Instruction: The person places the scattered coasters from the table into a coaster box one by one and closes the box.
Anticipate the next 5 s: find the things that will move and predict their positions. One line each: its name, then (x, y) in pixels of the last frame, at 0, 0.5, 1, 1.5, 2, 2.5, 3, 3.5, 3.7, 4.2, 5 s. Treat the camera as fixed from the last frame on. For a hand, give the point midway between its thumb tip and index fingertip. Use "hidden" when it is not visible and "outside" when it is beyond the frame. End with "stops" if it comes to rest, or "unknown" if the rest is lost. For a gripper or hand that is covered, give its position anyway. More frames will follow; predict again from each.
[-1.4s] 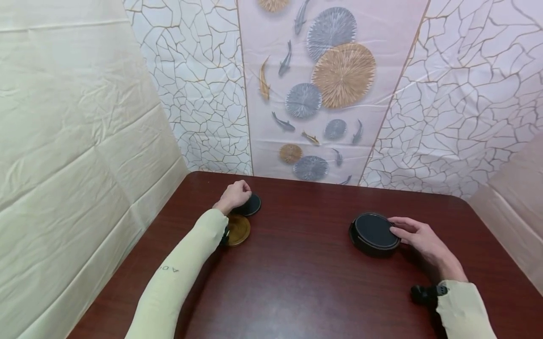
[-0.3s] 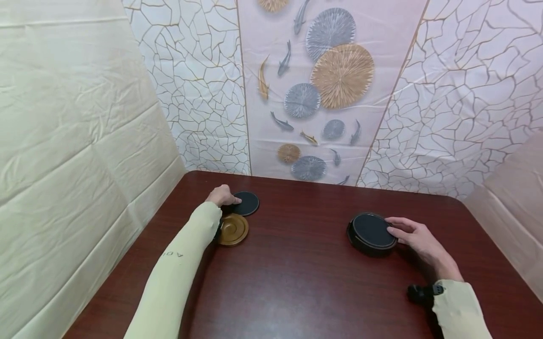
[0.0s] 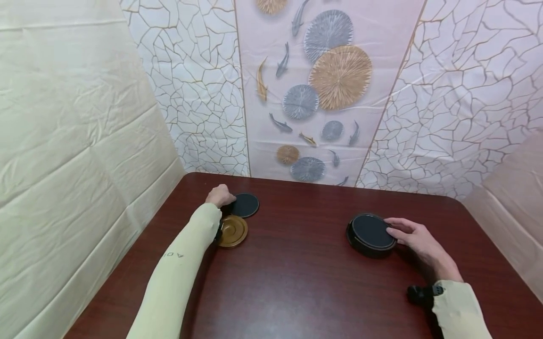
round black coaster: (245, 205) (246, 205) (247, 205) (250, 201) (264, 204) (282, 204) (302, 208) (316, 206) (321, 208) (335, 211) (357, 221)
left hand: (238, 199) (243, 198) (242, 197) (249, 189) (261, 191) (277, 192) (295, 197) (306, 196) (311, 198) (324, 201) (344, 209)

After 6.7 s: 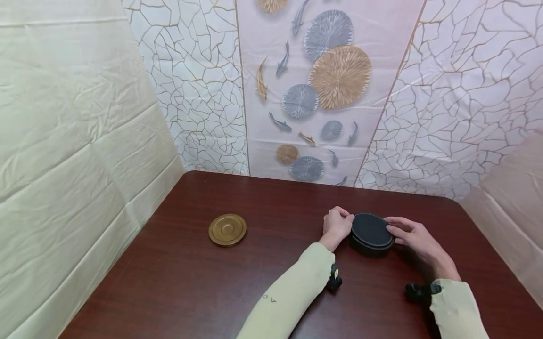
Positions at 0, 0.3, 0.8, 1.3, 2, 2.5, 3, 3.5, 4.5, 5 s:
left hand: (357, 216) (353, 213) (338, 207) (331, 207) (309, 208) (281, 204) (250, 205) (234, 213) (229, 220) (230, 224)

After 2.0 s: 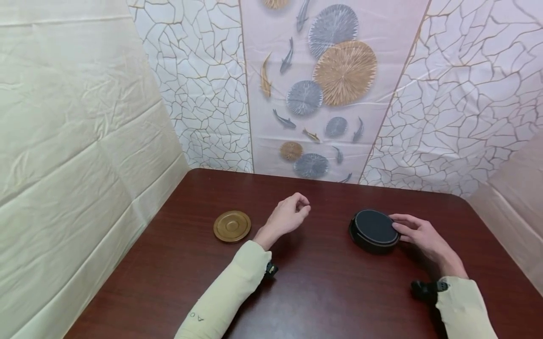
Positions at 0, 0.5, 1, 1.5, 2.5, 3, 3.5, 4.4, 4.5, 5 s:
round brown coaster: (232, 226) (232, 226) (232, 226) (232, 226) (234, 225) (236, 224) (235, 223) (250, 217) (256, 216) (277, 210)
left hand: (314, 205) (285, 202) (254, 202) (238, 210) (233, 218) (234, 221) (233, 213) (253, 201) (257, 200) (276, 193)

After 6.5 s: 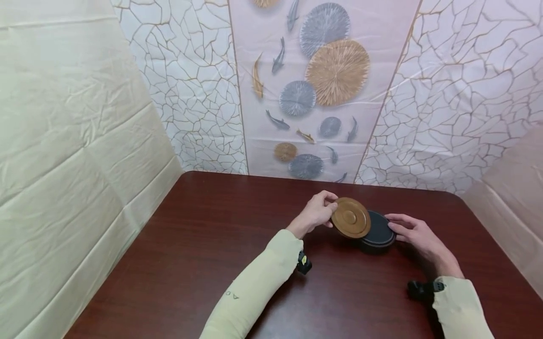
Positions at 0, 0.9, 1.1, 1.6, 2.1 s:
round brown coaster: (350, 218) (372, 222) stops
left hand: (343, 201) (361, 210) (361, 213) (360, 210) (356, 210)

